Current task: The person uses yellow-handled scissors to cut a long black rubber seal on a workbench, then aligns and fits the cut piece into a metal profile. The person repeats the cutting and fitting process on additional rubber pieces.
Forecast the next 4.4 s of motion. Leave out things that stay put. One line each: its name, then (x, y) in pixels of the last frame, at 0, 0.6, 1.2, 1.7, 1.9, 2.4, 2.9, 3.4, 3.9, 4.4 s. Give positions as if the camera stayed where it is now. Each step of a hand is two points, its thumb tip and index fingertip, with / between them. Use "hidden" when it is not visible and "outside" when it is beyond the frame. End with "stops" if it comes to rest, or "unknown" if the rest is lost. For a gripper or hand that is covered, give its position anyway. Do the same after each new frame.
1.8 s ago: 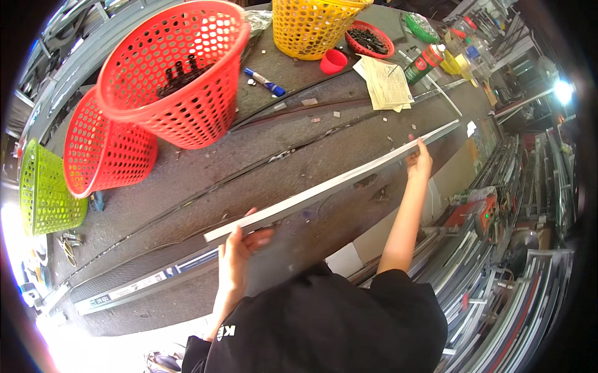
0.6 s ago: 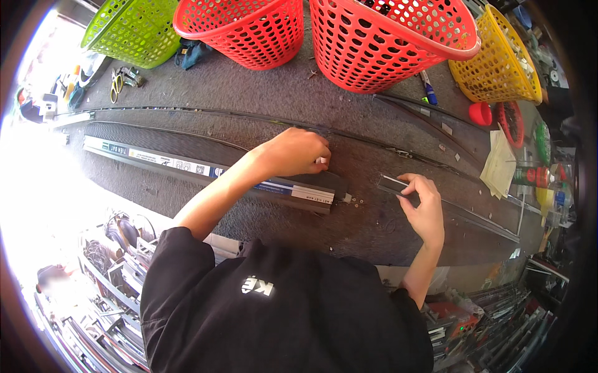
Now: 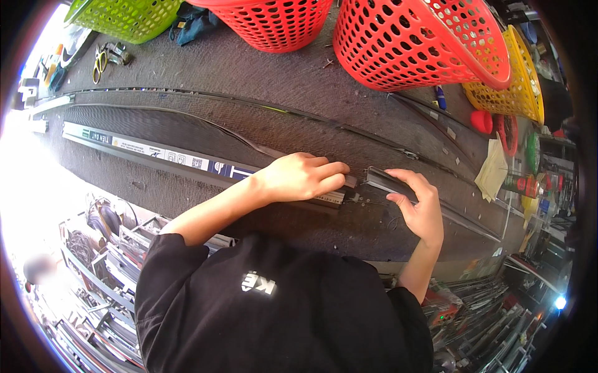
long plain grey-white metal profile: (448, 213) (443, 216) (439, 216) (436, 216) (434, 214) (430, 211) (407, 206) (402, 188) (404, 191) (352, 173)
long black pleated mesh strip: (182, 132) (184, 133) (187, 134) (188, 135) (188, 136) (184, 136) (173, 131) (185, 123) (198, 115) (186, 113)
left hand: (326, 188)/(326, 179) (328, 185)/(334, 175) (334, 192)/(347, 180) (333, 189)/(343, 179) (332, 191)/(340, 180) (274, 166)/(275, 149) (280, 166)/(282, 140) (293, 189)/(291, 164) (306, 186)/(303, 160) (319, 191)/(306, 160)
right hand: (387, 197)/(390, 172) (379, 203)/(381, 179) (373, 202)/(376, 180) (370, 197)/(373, 176) (368, 200)/(370, 178) (366, 193)/(370, 174) (319, 174)/(320, 155) (346, 166)/(350, 153) (348, 153)/(351, 141) (291, 131)/(293, 120)

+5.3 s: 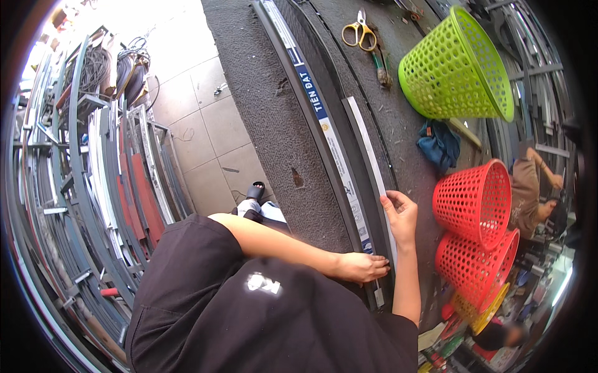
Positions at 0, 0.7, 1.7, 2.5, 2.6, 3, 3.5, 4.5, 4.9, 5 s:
long plain grey-white metal profile: (384, 200) (357, 107) (347, 89) (350, 96) (349, 98) (348, 99) (349, 95) (365, 147) (369, 175) (366, 178)
long black pleated mesh strip: (348, 135) (354, 122) (352, 117) (337, 168) stops
left hand: (356, 282)/(384, 271) (360, 283)/(388, 270) (373, 281)/(397, 270) (349, 253)/(361, 246) (315, 176)/(322, 169) (246, 16)/(242, 7) outside/(240, 7) outside outside outside
right hand: (380, 196)/(382, 192) (334, 67)/(340, 68) (321, 43)/(323, 45) (322, 67)/(335, 57) (329, 80)/(340, 68) (337, 93)/(351, 84) (346, 106)/(361, 106) (372, 187)/(387, 192) (368, 307)/(376, 308) (367, 304)/(374, 306)

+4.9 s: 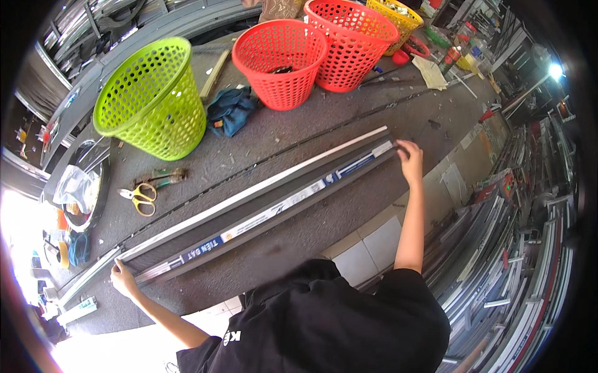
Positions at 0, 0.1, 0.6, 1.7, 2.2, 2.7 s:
long plain grey-white metal profile: (266, 184) (270, 183) (273, 191) (259, 204) (251, 203) (219, 209)
left hand: (116, 257)/(117, 265) (116, 254)/(113, 264) (111, 257)/(114, 272) (118, 269)/(117, 273) (119, 263)/(118, 272) (281, 229)/(278, 198)
right hand: (397, 151)/(398, 143) (395, 151)/(397, 144) (397, 154)/(401, 150) (407, 136)/(412, 144) (412, 127)/(417, 130) (379, 113)/(392, 114)

